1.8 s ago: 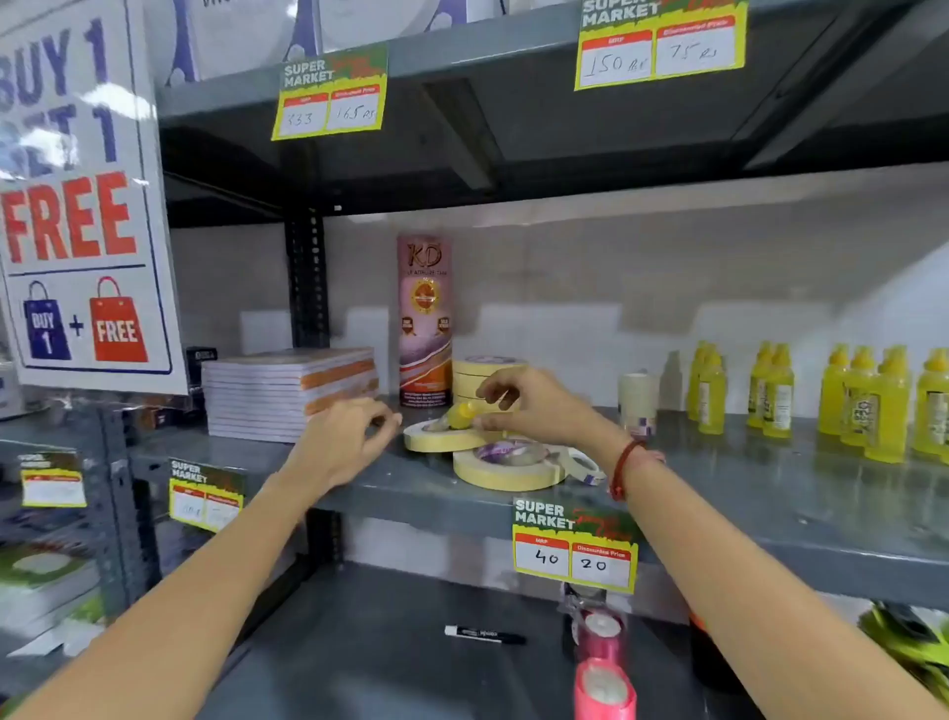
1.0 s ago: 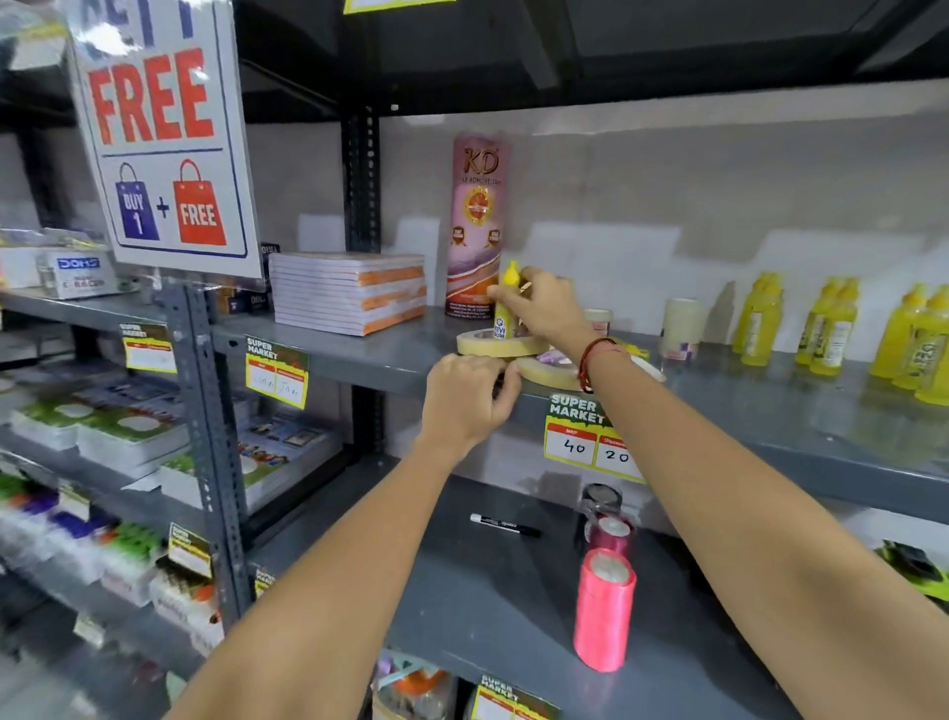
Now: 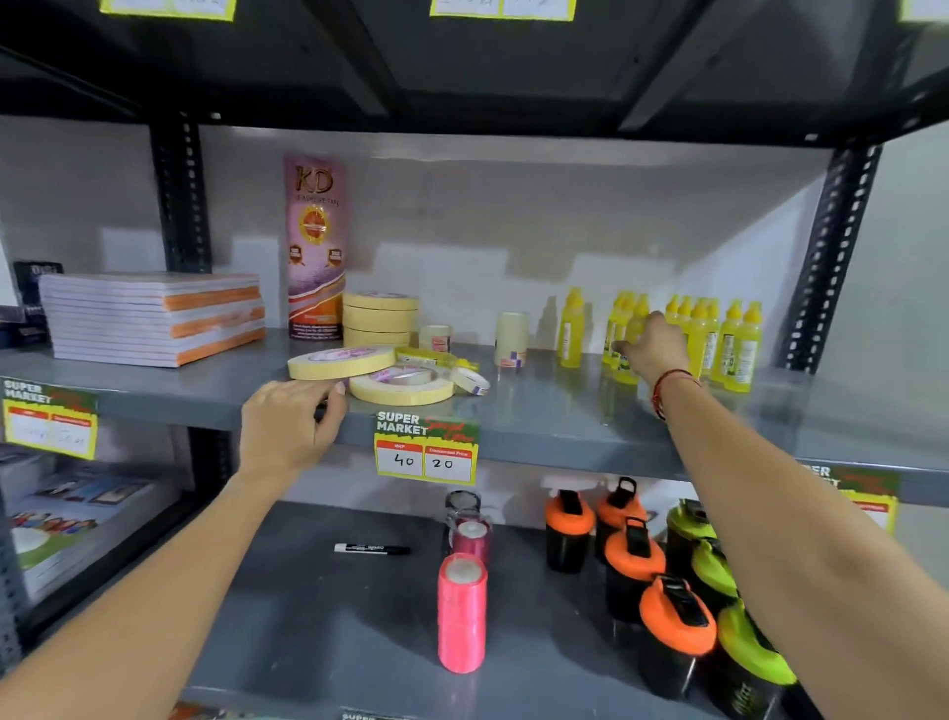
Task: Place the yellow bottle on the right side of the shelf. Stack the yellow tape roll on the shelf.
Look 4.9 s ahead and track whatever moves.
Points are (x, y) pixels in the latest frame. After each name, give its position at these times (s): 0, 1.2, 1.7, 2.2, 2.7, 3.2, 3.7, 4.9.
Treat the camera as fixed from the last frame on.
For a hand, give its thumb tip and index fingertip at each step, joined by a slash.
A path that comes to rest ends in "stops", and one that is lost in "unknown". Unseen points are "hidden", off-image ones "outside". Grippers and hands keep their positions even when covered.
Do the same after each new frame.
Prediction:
yellow glue bottle: (433, 359) (423, 355) (471, 345) (581, 339) stops
large yellow tape roll: (341, 362) (341, 362) (341, 362) (341, 362) (341, 362) (341, 362) (343, 281) (366, 289)
right hand: (617, 345)/(645, 335) (442, 353)/(451, 345) (483, 326)/(499, 330) (578, 316)/(595, 319) (572, 371)/(591, 362) (410, 326)/(412, 314) (349, 301)/(352, 284) (352, 314)/(365, 311)

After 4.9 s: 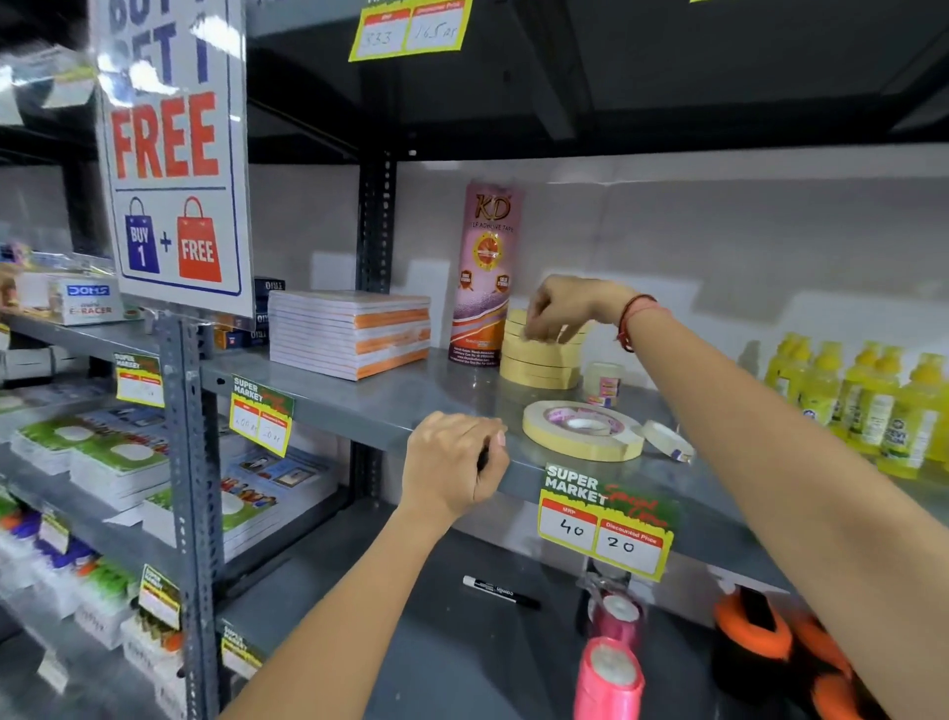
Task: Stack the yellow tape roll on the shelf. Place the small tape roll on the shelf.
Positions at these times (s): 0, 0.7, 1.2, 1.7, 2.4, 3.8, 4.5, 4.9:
large yellow tape roll: (583, 430) (583, 362) (535, 281) (539, 310) (550, 309) stops
small white tape roll: hidden (572, 432) (572, 432) (572, 432) (570, 431) (604, 371) stops
small white tape roll: (669, 441) (669, 441) (669, 441) (669, 441) (669, 441) (669, 441) (669, 441) (617, 358)
right hand: (523, 347)/(535, 345) (514, 344)/(537, 336) (536, 290)/(539, 287) (521, 309)/(527, 301) (552, 431)/(553, 415) (579, 378)/(604, 367) (570, 428)/(611, 428) (588, 356)/(608, 356)

